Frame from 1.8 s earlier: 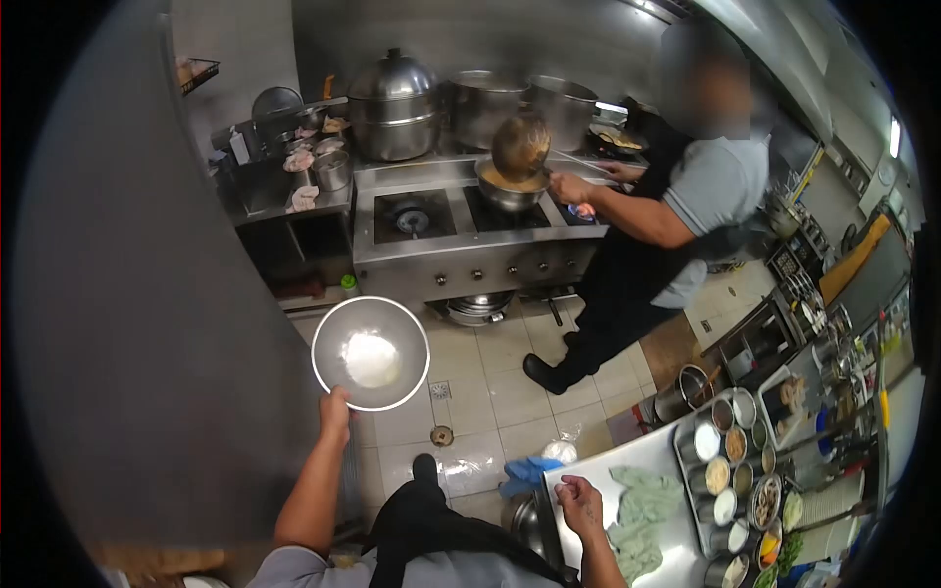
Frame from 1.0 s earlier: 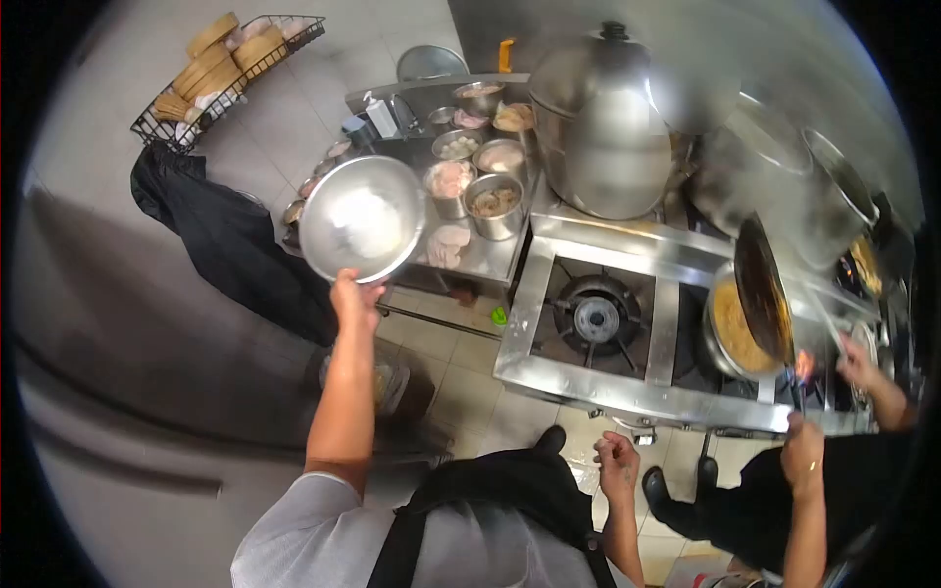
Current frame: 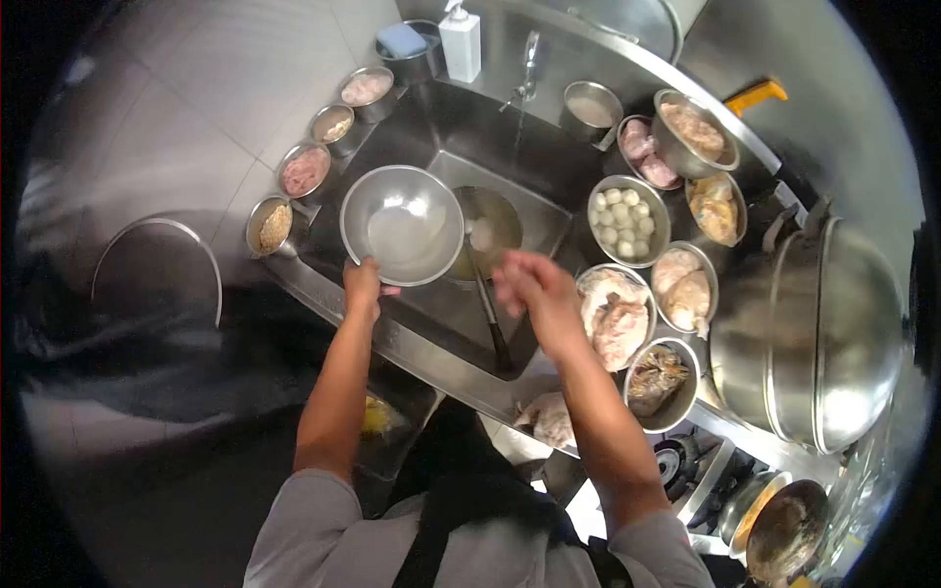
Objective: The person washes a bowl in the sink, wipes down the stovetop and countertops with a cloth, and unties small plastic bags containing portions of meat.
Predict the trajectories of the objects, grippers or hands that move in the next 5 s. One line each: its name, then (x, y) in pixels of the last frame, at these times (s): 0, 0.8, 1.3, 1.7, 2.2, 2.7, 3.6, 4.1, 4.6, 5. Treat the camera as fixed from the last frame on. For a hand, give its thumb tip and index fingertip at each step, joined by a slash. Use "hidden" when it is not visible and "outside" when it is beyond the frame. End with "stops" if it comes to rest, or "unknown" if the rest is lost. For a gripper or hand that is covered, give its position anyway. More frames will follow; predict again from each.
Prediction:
steel mixing bowl: (401, 225) (403, 223) (382, 244) (382, 242) (388, 238) (441, 172) (481, 162) (519, 152) (485, 178) (493, 187)
small plastic bag of meat: (481, 234) (481, 234) (470, 223) (481, 210) hidden hidden hidden hidden hidden hidden
left hand: (376, 261)/(371, 253) (374, 257)/(367, 245) (353, 288)/(344, 278) (355, 292)/(353, 277) (353, 289)/(354, 266) (399, 208)/(407, 202) (464, 125)/(463, 133) (480, 119)/(475, 118) (454, 129)/(458, 156) (460, 197)/(470, 187)
right hand: (512, 270)/(506, 263) (555, 106)/(545, 106) (467, 230)/(491, 215) (495, 216)/(503, 214) unknown

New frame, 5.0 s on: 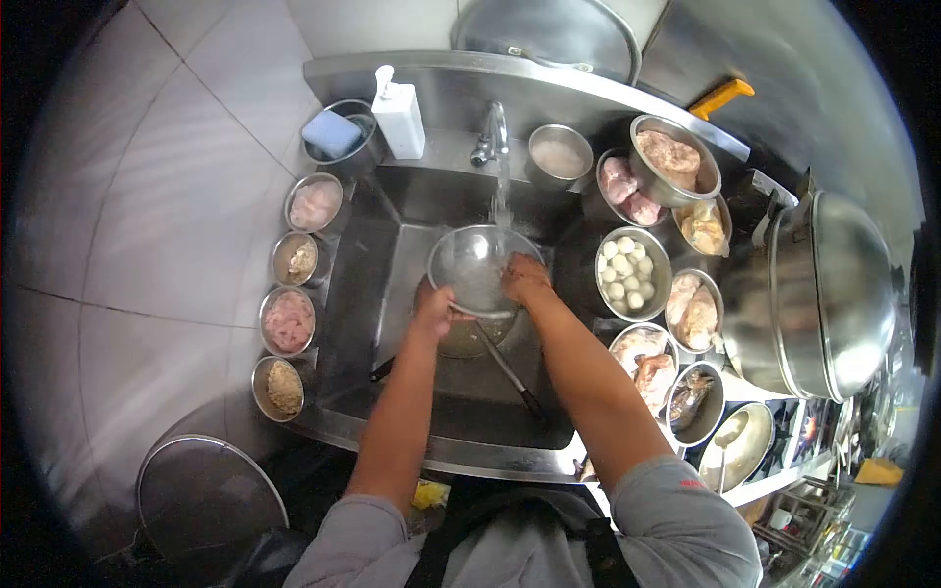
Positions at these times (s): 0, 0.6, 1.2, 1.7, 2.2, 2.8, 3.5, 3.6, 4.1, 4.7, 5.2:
steel mixing bowl: (484, 270) (466, 272) (540, 376) (520, 430) (688, 545) (787, 498) (743, 587) outside outside outside hidden
left hand: (456, 295)/(459, 275) (424, 293)/(419, 277) (500, 152)/(481, 154) (459, 187)/(458, 154) (418, 236)/(392, 217) (777, 521)/(793, 488) (779, 572)/(784, 562) (774, 577)/(777, 569) outside outside outside
right hand: (495, 265)/(504, 270) (449, 326)/(463, 305) (556, 351)/(553, 358) (555, 402)/(552, 408) (691, 542)/(689, 535) (789, 551)/(808, 539) outside outside outside outside outside

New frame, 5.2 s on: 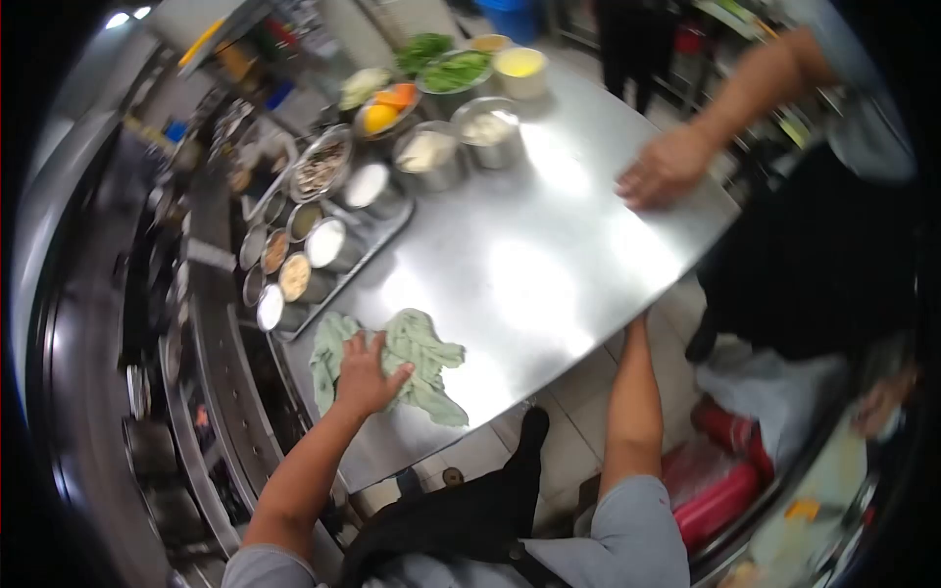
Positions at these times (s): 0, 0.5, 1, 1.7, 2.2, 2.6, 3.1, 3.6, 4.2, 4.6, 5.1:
wok with black handle: (254, 571) (254, 571) (254, 571) (254, 571) (254, 571) (254, 571) (251, 576) outside outside outside outside
long metal ladle: (269, 568) (269, 568) (269, 568) (269, 568) (269, 568) (269, 568) (251, 567) outside outside outside outside
left hand: (407, 366)/(379, 334) (405, 365)/(376, 334) (400, 365)/(375, 334) (373, 384)/(348, 349) (237, 549)/(233, 549) (290, 575)/(293, 567) outside outside outside outside outside
right hand: (632, 276)/(627, 284) (604, 260)/(593, 243) (480, 316)/(458, 308) (466, 344)/(430, 324) (383, 453)/(383, 433) (271, 572)/(275, 560) (239, 575)/(241, 572) outside outside outside outside

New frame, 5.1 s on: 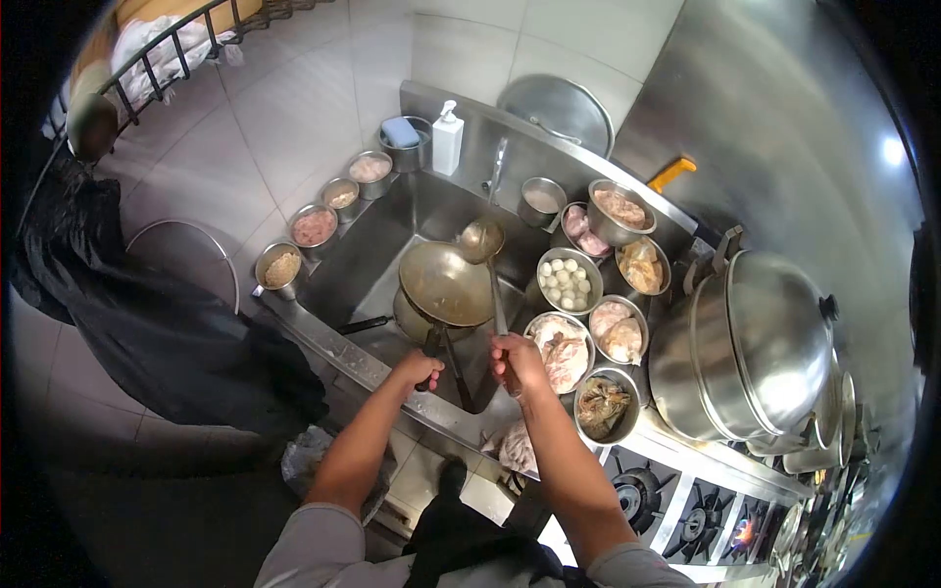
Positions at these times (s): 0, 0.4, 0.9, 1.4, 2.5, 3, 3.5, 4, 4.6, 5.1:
wok with black handle: (447, 284) (459, 275) (448, 268) (455, 258) (456, 248) (454, 260) (468, 272) (468, 264) (455, 253) (467, 272)
long metal ladle: (494, 291) (495, 308) (484, 320) (482, 319) (481, 326) (478, 330) (473, 313) (493, 320) (476, 338) (474, 315)
left hand: (446, 362)/(437, 374) (449, 362)/(441, 369) (430, 359)/(424, 358) (400, 350)/(396, 346) (406, 347)/(404, 343) (415, 353)/(412, 350) (425, 361)/(420, 359) (427, 356)/(422, 356) (412, 347)/(409, 344) (429, 358)/(424, 357)
right hand: (499, 338)/(492, 338) (498, 341)/(492, 343) (480, 380)/(479, 382) (478, 378)/(479, 378) (486, 390)/(490, 381) (482, 385)/(480, 379) (485, 377)/(485, 378) (502, 375)/(504, 378) (508, 406)/(509, 383) (487, 364)/(486, 366)

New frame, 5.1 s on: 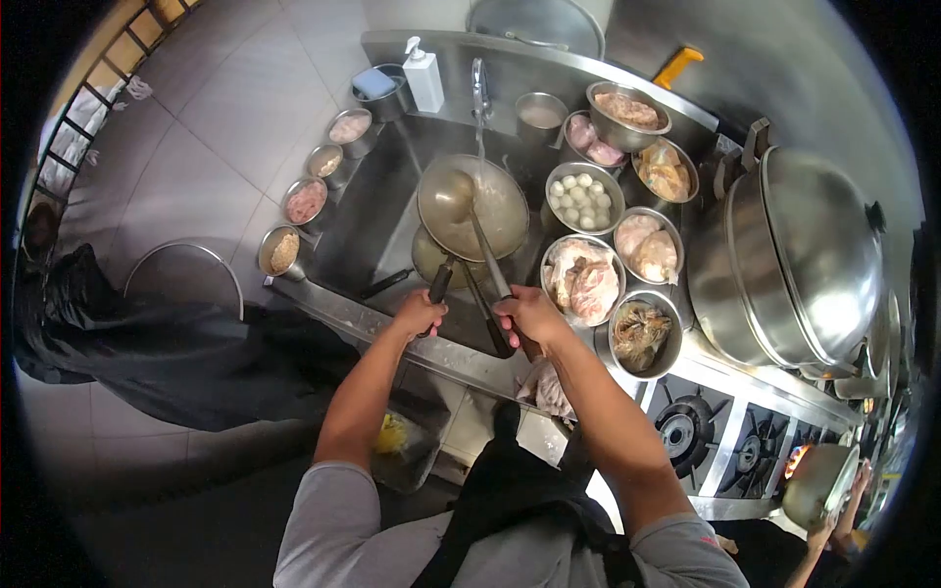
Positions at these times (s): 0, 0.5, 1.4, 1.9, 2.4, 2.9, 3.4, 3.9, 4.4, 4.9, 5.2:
wok with black handle: (473, 207) (483, 213) (487, 230) (477, 233) (474, 231) (399, 158) (389, 177) (688, 431) (731, 477) (766, 460) (775, 455)
long metal ladle: (487, 253) (497, 252) (504, 256) (496, 283) (502, 309) (585, 338) hidden (891, 346) (886, 354) (882, 361) (882, 361)
left hand: (446, 308)/(441, 307) (456, 311)/(450, 310) (467, 317)/(461, 318) (458, 321)/(453, 321) (439, 323)/(435, 321) (365, 297)/(353, 275) (436, 331)/(431, 322) (598, 562)/(591, 552) outside (722, 539)/(718, 535) (729, 534)/(726, 522)
right hand: (500, 308)/(501, 310) (518, 326)/(529, 299) (495, 319)/(499, 320) (531, 350)/(535, 337) (516, 358)/(517, 354) (611, 451)/(622, 411) (873, 418)/(887, 402) (883, 372)/(881, 368) (673, 561)/(671, 558) (694, 562)/(695, 548) (735, 547)/(729, 536)

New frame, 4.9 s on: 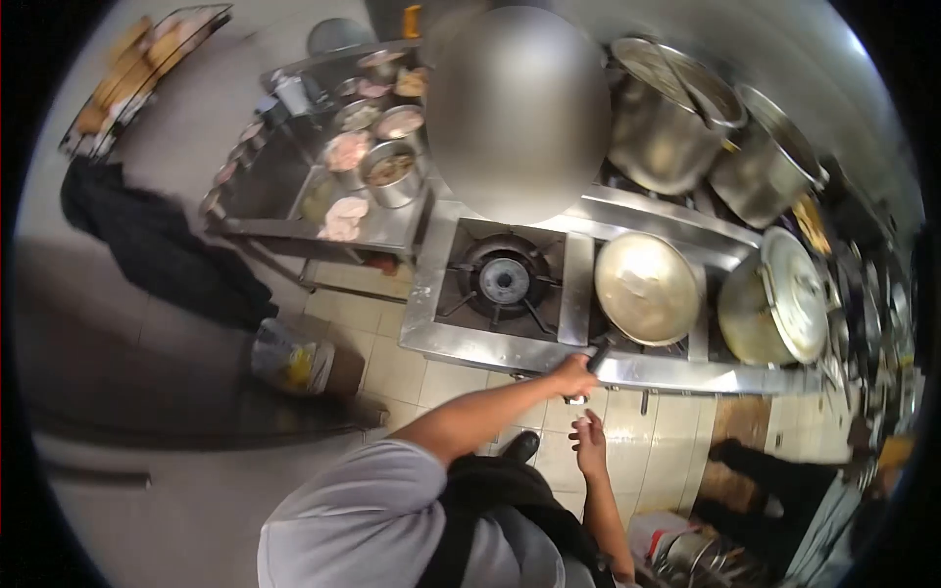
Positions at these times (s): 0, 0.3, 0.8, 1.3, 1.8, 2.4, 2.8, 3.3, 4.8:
pale pink cloth: (344, 219) (344, 219) (346, 211) (300, 193) (280, 167) (310, 202) (303, 203) (469, 214) (431, 319)
left hand: (599, 381)/(592, 378) (603, 369)/(597, 357) (335, 226)/(334, 202) (287, 193)/(293, 178) (270, 177)/(270, 147) (303, 201)/(303, 197) (302, 203)/(308, 193) (271, 208)/(273, 207) (344, 345)/(344, 344)
right hand: (572, 423)/(580, 411) (625, 388)/(619, 383) (561, 341)/(595, 336) (307, 157)/(287, 189) (269, 167)/(265, 172) (305, 200)/(311, 201) (305, 206)/(310, 205) (451, 219)/(473, 206) (428, 336)/(424, 323)

